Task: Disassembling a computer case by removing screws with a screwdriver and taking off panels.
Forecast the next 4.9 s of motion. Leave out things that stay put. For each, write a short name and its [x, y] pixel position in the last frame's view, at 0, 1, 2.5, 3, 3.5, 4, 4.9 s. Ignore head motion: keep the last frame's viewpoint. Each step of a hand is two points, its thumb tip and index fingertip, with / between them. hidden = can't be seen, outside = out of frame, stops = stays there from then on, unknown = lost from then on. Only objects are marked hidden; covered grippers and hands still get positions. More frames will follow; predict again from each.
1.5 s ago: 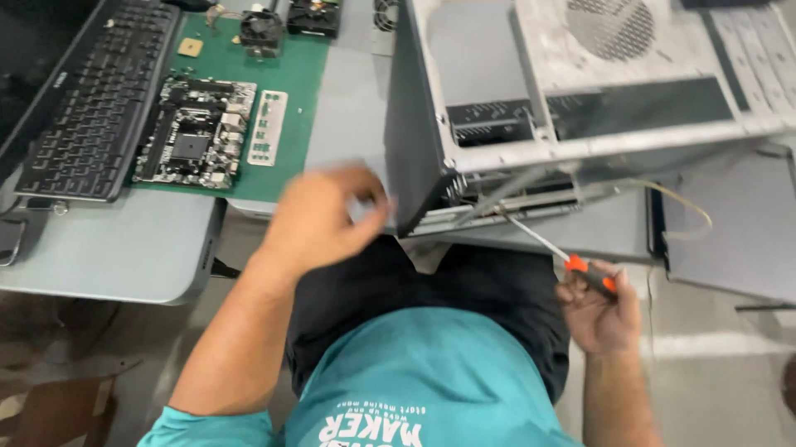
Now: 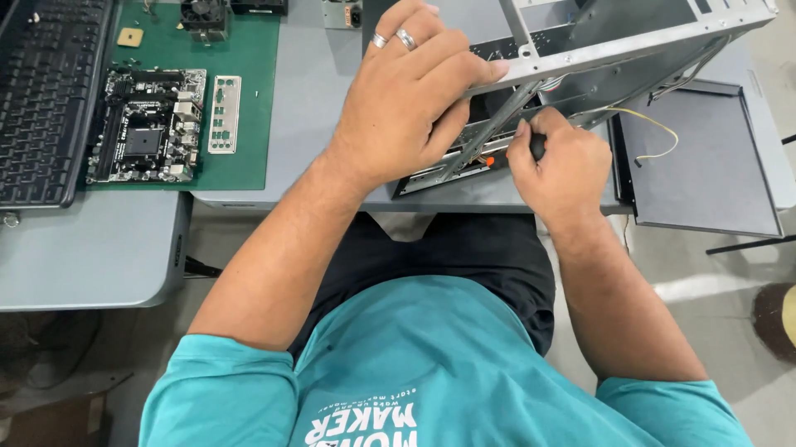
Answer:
open metal computer case: [547, 68] [542, 74] [523, 78] [532, 73] stops
orange and black screwdriver: [504, 156] [495, 128] [487, 142] [493, 133] [494, 128] [496, 135] [500, 141]
left hand: [453, 78]/[490, 76] [440, 84]/[481, 54] [434, 81]/[475, 58] stops
right hand: [524, 128]/[538, 143] [481, 129]/[531, 124] [489, 127]/[555, 116] [499, 134]/[556, 127] [511, 148]/[538, 111] [492, 121]/[555, 127] [509, 135]/[548, 118]

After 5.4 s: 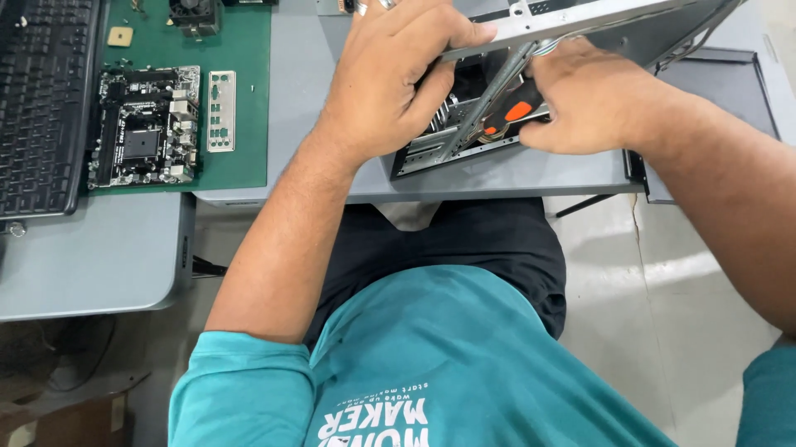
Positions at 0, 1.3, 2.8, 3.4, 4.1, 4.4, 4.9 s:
open metal computer case: [541, 50] [537, 52] [518, 55] [518, 55] [518, 55] [518, 55] [555, 32]
orange and black screwdriver: [500, 123] [535, 125] [511, 224] [515, 227] [558, 215] [547, 233] [534, 243]
left hand: [434, 61]/[477, 42] [445, 97]/[489, 36] [254, 109]/[244, 103] [250, 118]/[240, 114] [267, 118]/[253, 116] [299, 80]/[302, 75] [454, 119]/outside
right hand: [525, 135]/[553, 101] [541, 127]/[547, 105] [538, 207]/[534, 204] [548, 202]/[538, 204] [613, 185]/[588, 198] [589, 206]/[569, 216] [570, 214]/[553, 225]

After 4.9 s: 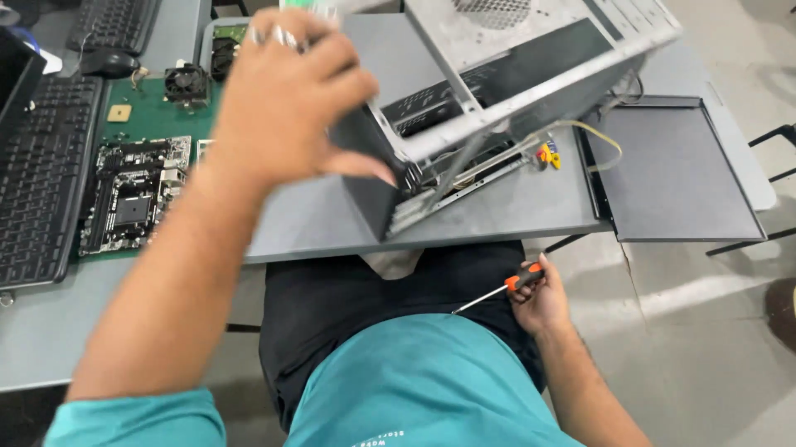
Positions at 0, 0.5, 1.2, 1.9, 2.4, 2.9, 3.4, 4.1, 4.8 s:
open metal computer case: [498, 99] [491, 108] [482, 117] [475, 114] [469, 136] stops
orange and black screwdriver: [510, 284] [512, 283] [513, 276] [587, 230] [576, 201] [565, 189] [562, 177] [558, 177] [565, 184]
left hand: [392, 193]/[355, 90] [336, 73]/[356, 54] [393, 170]/[401, 144] [464, 204]/[450, 197] [438, 202]/[445, 208] [443, 201]/[445, 210] [435, 199]/[449, 206] stops
right hand: [541, 255]/[526, 267] [538, 254]/[526, 267] [542, 250]/[523, 264] [624, 217]/[621, 220] [591, 185]/[604, 190] [569, 173]/[593, 182] [566, 153]/[608, 185] [569, 162]/[603, 168] [580, 173]/[618, 171]

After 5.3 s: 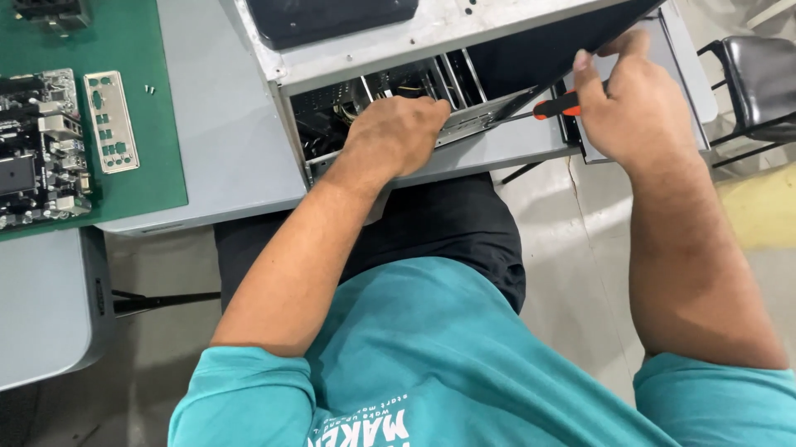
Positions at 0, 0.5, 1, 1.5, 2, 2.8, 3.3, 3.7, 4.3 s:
orange and black screwdriver: [550, 108] [551, 105] [551, 98] [555, 96] [553, 101] [556, 93] [560, 95] stops
right hand: [586, 55]/[612, 56] [580, 65]/[654, 21] [583, 92]/[611, 39] [590, 98]/[617, 42] [584, 55]/[621, 33] [583, 61]/[622, 40] [591, 93]/[635, 15] [574, 84]/[635, 24] [599, 92]/[638, 43]

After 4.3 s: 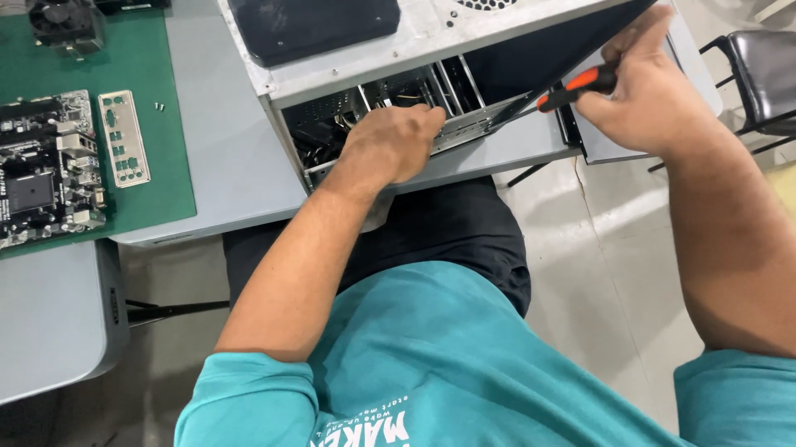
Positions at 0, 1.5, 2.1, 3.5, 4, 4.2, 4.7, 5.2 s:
open metal computer case: [442, 58] [355, 76] [366, 80] [361, 91] [362, 93] [363, 94] [367, 92] [355, 84]
orange and black screwdriver: [553, 98] [634, 124] [541, 81] [526, 97] [525, 97] [527, 96] [535, 91] [534, 92]
left hand: [402, 140]/[422, 143] [357, 195]/[347, 199] [393, 204]/[395, 202] [384, 208]/[385, 207] stops
right hand: [588, 93]/[624, 44] [620, 84]/[625, 60] [484, 133]/[504, 32] [458, 138]/[496, 49] [461, 139]/[496, 49] [462, 136]/[497, 50] [473, 136]/[505, 45] [470, 134]/[503, 41]

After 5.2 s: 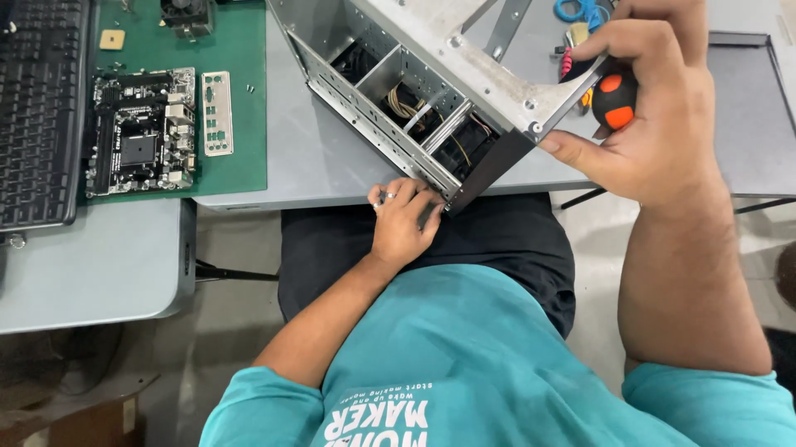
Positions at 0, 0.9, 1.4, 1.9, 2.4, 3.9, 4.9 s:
open metal computer case: [429, 81] [449, 84] [442, 83] [444, 81] [442, 78] [484, 86] hidden
orange and black screwdriver: [613, 102] [656, 85] [656, 79] [657, 79] [656, 85] [685, 192] [570, 242]
left hand: [438, 204]/[438, 204] [458, 204]/[463, 199] [464, 200]/[464, 198] [464, 201]/[467, 196] [464, 201]/[461, 199] [297, 140]/[297, 137] unknown
right hand: [539, 137]/[588, 49] [613, 115]/[627, 41] [612, 107]/[626, 40] [612, 108]/[626, 41] [611, 112]/[622, 46] [670, 148]/[640, 160] [566, 214]/[567, 198]

